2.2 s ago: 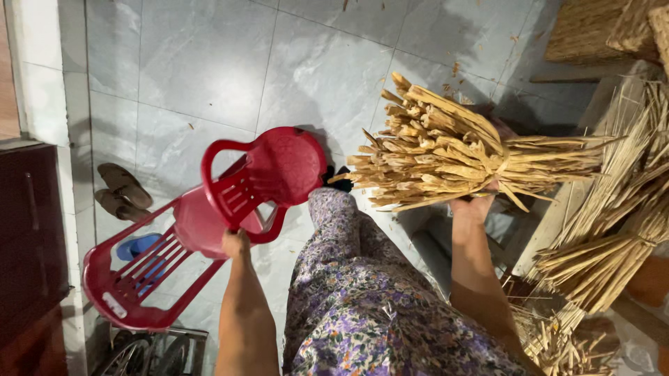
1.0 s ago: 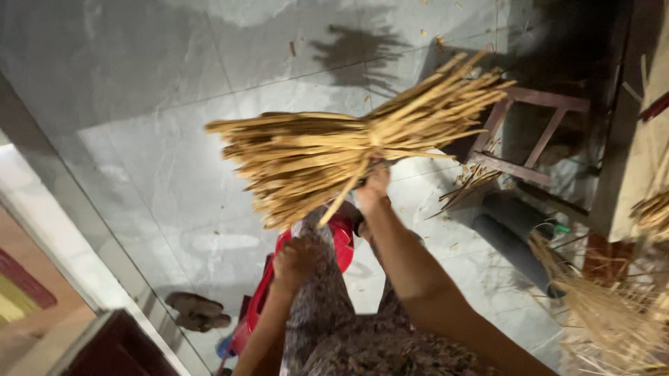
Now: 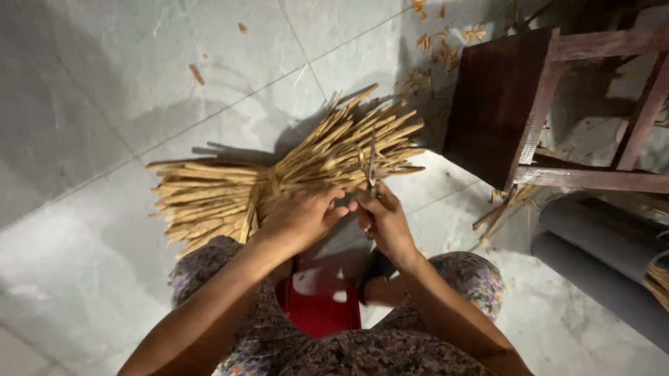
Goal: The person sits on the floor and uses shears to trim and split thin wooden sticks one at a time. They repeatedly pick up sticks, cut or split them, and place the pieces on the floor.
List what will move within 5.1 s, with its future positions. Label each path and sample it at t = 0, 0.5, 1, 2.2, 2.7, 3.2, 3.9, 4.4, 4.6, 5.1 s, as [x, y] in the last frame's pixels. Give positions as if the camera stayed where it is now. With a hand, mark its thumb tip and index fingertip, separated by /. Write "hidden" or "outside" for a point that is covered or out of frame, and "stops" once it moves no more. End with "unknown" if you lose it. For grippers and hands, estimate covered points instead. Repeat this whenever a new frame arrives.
bundle of dried sticks: [277, 183] [277, 183] [277, 183] [285, 190] [262, 198] [268, 209] [262, 225] [264, 210] [265, 198] [265, 199]
metal shears: [371, 186] [388, 195] [388, 230] [389, 237] [358, 227] [353, 211] [322, 225] [302, 242] [293, 253] [285, 256]
left hand: [348, 210]/[342, 194] [350, 197]/[354, 165] [382, 276]/[393, 263] [284, 228]/[281, 183] [253, 250]/[245, 212] [261, 255]/[253, 222] [252, 246]/[247, 216] [269, 222]/[274, 203] [270, 209]/[269, 195] [269, 202]/[267, 200]
right hand: [363, 194]/[362, 191] [378, 212]/[378, 192] [394, 239]/[390, 192] [380, 233]/[386, 220] [343, 226]/[353, 207] [340, 212]/[347, 197] [311, 220]/[310, 212] [290, 234]/[286, 235] [284, 242]/[278, 252] [280, 245]/[267, 253]

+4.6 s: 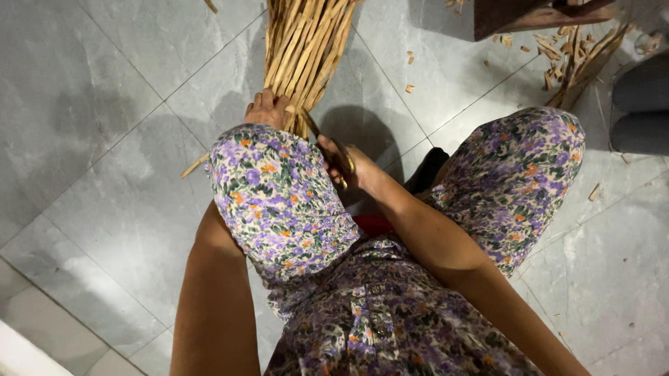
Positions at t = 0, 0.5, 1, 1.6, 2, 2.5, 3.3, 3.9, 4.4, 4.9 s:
bundle of dried sticks: [287, 96] [288, 102] [288, 103] [289, 101] [283, 99] [272, 101] [238, 98] [256, 93] [264, 96] [264, 96]
metal shears: [326, 146] [316, 144] [316, 146] [317, 147] [323, 159] [356, 157] [414, 105] [435, 102] [461, 120] [525, 118]
left hand: [295, 110]/[292, 95] [294, 109]/[291, 105] [299, 109]/[296, 103] [302, 112]/[302, 105] [304, 121]/[265, 79] [296, 136]/[268, 103] [256, 119]/[236, 92] [292, 116]/[287, 95] [299, 101]/[297, 84] [238, 89]/[242, 73]
right hand: [313, 128]/[310, 152] [309, 125]/[297, 147] [311, 136]/[304, 151] [309, 135]/[309, 156] [308, 150]/[302, 164] [342, 156]/[344, 143] [397, 124]/[402, 104] [418, 118]/[419, 103] [446, 141]/[444, 118] [501, 153]/[500, 116]

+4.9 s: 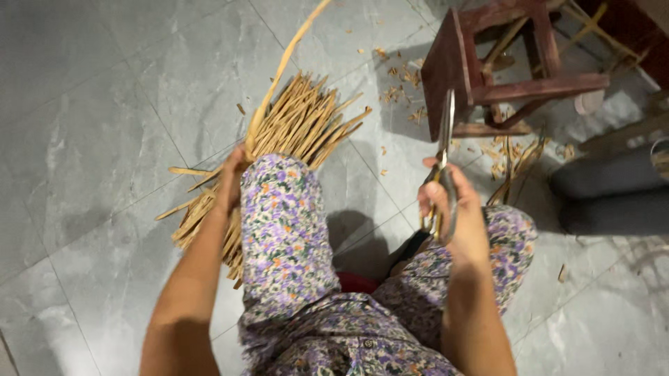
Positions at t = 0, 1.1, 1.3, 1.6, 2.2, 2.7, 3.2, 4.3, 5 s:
metal shears: [441, 165] [430, 168] [425, 167] [434, 186] [401, 196] [398, 198] [403, 195] [439, 193] [436, 191]
thin dried stick: [267, 99] [419, 339] [400, 312] [362, 280] [348, 330] [327, 338] [291, 352] [360, 221] [376, 163]
left hand: [248, 153]/[253, 144] [391, 204]/[396, 176] [384, 201]/[391, 188] [362, 193]/[368, 191] [372, 216]/[376, 218] [370, 218]/[374, 221] [365, 213]/[369, 215] [379, 206]/[386, 206] [390, 186]/[383, 179]
right hand: [428, 188]/[427, 166] [395, 186]/[411, 160] [390, 188]/[410, 163] [405, 207]/[423, 178] [380, 215]/[392, 189] [376, 222]/[390, 191] [379, 218]/[389, 193] [411, 197]/[429, 181] [408, 206]/[423, 188]

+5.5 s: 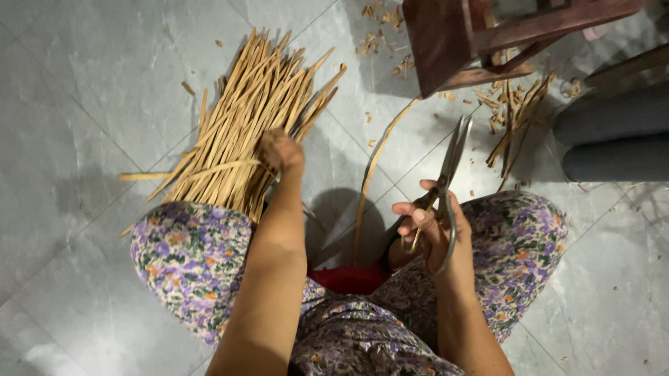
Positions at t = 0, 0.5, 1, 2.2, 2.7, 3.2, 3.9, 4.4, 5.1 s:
metal shears: [441, 188] [431, 189] [426, 187] [370, 207] [388, 221] [389, 213] [388, 207] [406, 185] [461, 194]
thin dried stick: hidden hidden [305, 103] [350, 333] outside outside outside [382, 283] [374, 164]
left hand: [293, 141]/[275, 128] [279, 148]/[272, 140] [305, 77]/[305, 68] [358, 195]/[348, 180] [359, 209]/[354, 200] [368, 218]/[366, 210] [361, 207]/[357, 200] [362, 202]/[370, 180] [378, 147]/[378, 141]
right hand: [416, 208]/[425, 182] [409, 209]/[415, 183] [403, 205]/[409, 177] [352, 227]/[365, 191] [360, 255]/[379, 200] [364, 248]/[383, 197] [362, 234]/[376, 195] [378, 206]/[393, 177] [428, 210]/[446, 184]

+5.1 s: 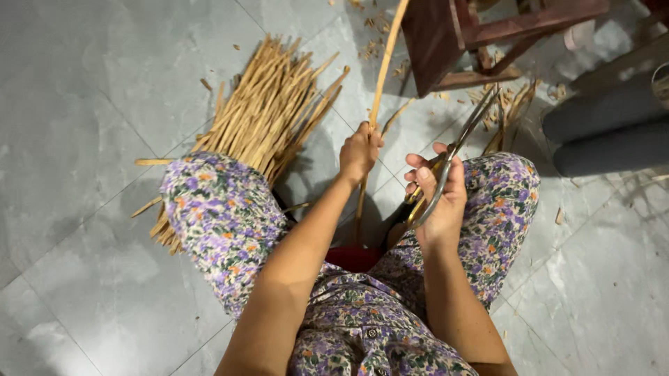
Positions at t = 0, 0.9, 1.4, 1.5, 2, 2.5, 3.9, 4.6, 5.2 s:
metal shears: [451, 153] [430, 154] [422, 154] [424, 152] [408, 163] [370, 162] [418, 163] [415, 165] [426, 162]
thin dried stick: hidden hidden [333, 104] [351, 91] [402, 120] [363, 135] [389, 175] [391, 179] [386, 180]
left hand: [378, 131]/[378, 127] [306, 138]/[299, 137] [335, 100]/[334, 98] [354, 91]/[353, 95] [401, 140]/[408, 133] [379, 101]/[381, 81] [399, 157]/[399, 147] stops
right hand: [421, 167]/[437, 147] [407, 170]/[416, 152] [400, 169]/[409, 151] [402, 168]/[410, 150] [388, 171]/[403, 148] [354, 179]/[363, 157] [388, 195]/[419, 148] [390, 200]/[414, 148] [394, 187]/[420, 150]

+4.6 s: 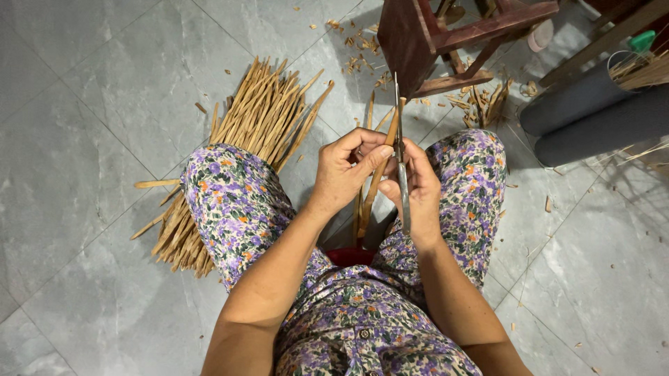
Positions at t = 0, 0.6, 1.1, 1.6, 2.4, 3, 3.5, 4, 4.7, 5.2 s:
metal shears: [399, 151] [409, 149] [397, 147] [440, 141] [436, 145] [415, 149] [413, 146] [380, 156] [338, 202] [352, 178]
thin dried stick: [379, 169] [375, 171] [375, 161] [379, 148] [367, 155] stops
thin dried stick: hidden hidden hidden hidden hidden [296, 160] [361, 95] [401, 106] [317, 127] [306, 110]
left hand: [387, 150]/[387, 145] [385, 148]/[384, 143] [375, 140]/[377, 123] [376, 163]/[377, 160] [338, 146]/[330, 139] [291, 157]/[288, 159] [357, 100]/[355, 101] [381, 147]/[380, 135] [306, 67]/[332, 59] [329, 94]/[325, 72]
right hand: [379, 185]/[397, 138] [383, 175]/[403, 140] [372, 172]/[387, 145] [412, 152]/[433, 132] [413, 159]/[426, 142] [394, 165]/[404, 146] [389, 163]/[407, 138] [362, 169]/[375, 144] [318, 202]/[324, 177] [339, 180]/[345, 160]

